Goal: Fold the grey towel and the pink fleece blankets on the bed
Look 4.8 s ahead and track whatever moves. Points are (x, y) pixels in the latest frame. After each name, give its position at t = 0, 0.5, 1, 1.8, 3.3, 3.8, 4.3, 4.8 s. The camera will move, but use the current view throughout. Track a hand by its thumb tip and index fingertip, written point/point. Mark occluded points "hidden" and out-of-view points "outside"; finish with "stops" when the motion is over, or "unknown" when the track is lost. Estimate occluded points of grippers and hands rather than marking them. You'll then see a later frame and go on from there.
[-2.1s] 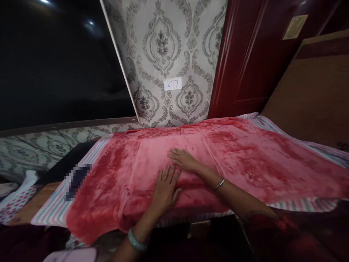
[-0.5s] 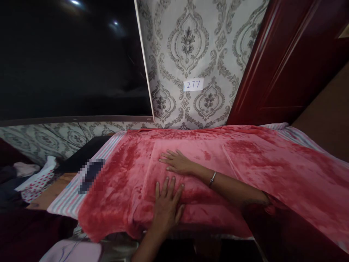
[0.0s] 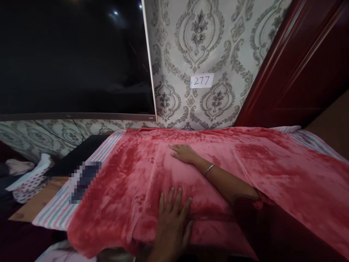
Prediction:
left hand: (184, 217)/(191, 197) (187, 218)/(191, 197) (173, 211)/(175, 192) (170, 209)/(174, 191) (228, 155)/(229, 147) (224, 149)/(225, 145) (229, 152)/(229, 150) (214, 167)/(218, 158)
right hand: (171, 154)/(169, 146) (171, 153)/(170, 145) (158, 175)/(152, 165) (157, 153)/(155, 147) (219, 195)/(212, 176) (219, 195)/(212, 176) (220, 193)/(212, 177) (204, 204)/(193, 187)

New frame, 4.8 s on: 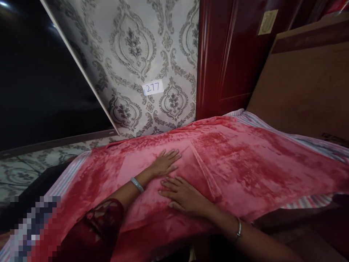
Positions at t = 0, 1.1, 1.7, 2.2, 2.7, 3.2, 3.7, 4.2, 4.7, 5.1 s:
left hand: (178, 167)/(182, 157) (170, 150)/(172, 146) (165, 172)/(169, 160) (164, 153)/(166, 149) (162, 153)/(164, 147) (153, 181)/(160, 173) (146, 159)/(147, 153) (146, 157)/(146, 152) (174, 173)/(179, 164) (183, 165)/(176, 152)
right hand: (167, 207)/(158, 194) (167, 206)/(159, 192) (148, 210)/(140, 199) (150, 209)/(141, 198) (150, 208)/(140, 198) (134, 221)/(123, 211) (134, 222)/(125, 209) (133, 219)/(125, 208) (167, 203)/(160, 197) (176, 203)/(166, 196)

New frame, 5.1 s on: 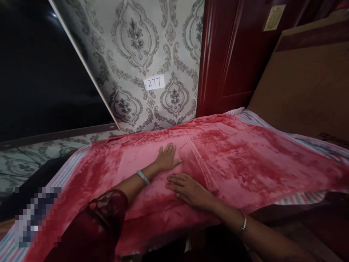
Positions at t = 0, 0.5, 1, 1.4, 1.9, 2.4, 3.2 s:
left hand: (182, 160)/(175, 147) (178, 145)/(172, 141) (194, 154)/(193, 142) (198, 149)/(196, 141) (193, 140)/(194, 138) (194, 139)/(192, 129) (131, 215)/(131, 192)
right hand: (175, 195)/(165, 188) (175, 194)/(165, 187) (184, 189)/(176, 180) (188, 190)/(181, 178) (188, 190)/(180, 177) (190, 189)/(182, 177) (199, 197)/(191, 177)

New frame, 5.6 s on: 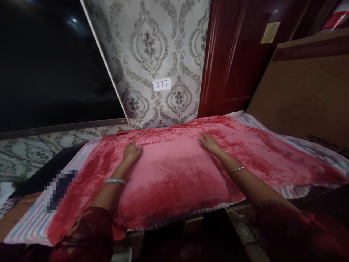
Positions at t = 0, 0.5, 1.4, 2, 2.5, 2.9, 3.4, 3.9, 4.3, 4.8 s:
left hand: (144, 146)/(140, 141) (166, 155)/(164, 147) (159, 152)/(157, 146) (149, 150)/(148, 147) (171, 147)/(174, 145) (170, 151)/(175, 148) (167, 148)/(171, 144) (161, 148)/(159, 146) (149, 148)/(147, 146) (161, 204)/(164, 188)
right hand: (195, 137)/(195, 136) (176, 154)/(173, 147) (179, 149)/(177, 144) (187, 146)/(185, 142) (169, 163)/(163, 154) (172, 185)/(164, 171) (176, 156)/(172, 148) (180, 149)/(179, 143) (181, 150)/(179, 143) (154, 180)/(145, 175)

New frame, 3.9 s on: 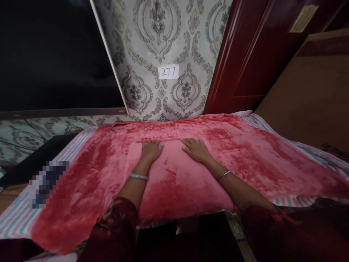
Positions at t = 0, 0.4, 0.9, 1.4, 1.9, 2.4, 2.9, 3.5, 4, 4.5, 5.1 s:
left hand: (163, 144)/(160, 142) (149, 143)/(147, 141) (160, 207)/(165, 190) (160, 208)/(166, 192) (153, 210)/(159, 194) (147, 213)/(156, 199) (147, 209)/(153, 196) (146, 197)/(155, 183) (207, 163)/(212, 155) (205, 148)/(206, 141) (204, 150)/(207, 140)
right hand: (183, 147)/(181, 140) (183, 148)/(182, 140) (154, 181)/(144, 173) (156, 155)/(153, 147) (148, 162)/(142, 153) (134, 166)/(129, 158) (133, 159)/(131, 151) (176, 184)/(169, 173) (190, 198)/(180, 179) stops

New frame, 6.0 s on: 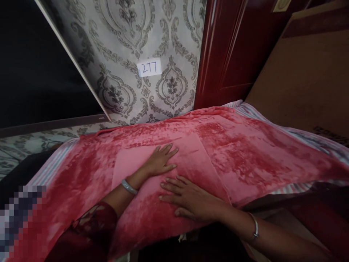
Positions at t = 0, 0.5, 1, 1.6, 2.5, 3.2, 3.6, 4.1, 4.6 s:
folded pink fleece blanket: (165, 185) (165, 185) (165, 185) (165, 186) (167, 158) (169, 165) (166, 166) stops
left hand: (177, 167)/(178, 151) (174, 160)/(174, 146) (149, 207)/(150, 184) (118, 185)/(112, 177) (123, 158)/(116, 145) (130, 185)/(127, 176) (122, 192)/(122, 184) (123, 189)/(122, 186) (125, 206)/(123, 203)
right hand: (173, 218)/(159, 199) (177, 206)/(165, 190) (200, 185)/(191, 171) (212, 164)/(209, 154) (208, 143)/(209, 130) (207, 163)/(206, 148) (215, 171)/(209, 158) (216, 175)/(214, 165) (218, 182)/(217, 180)

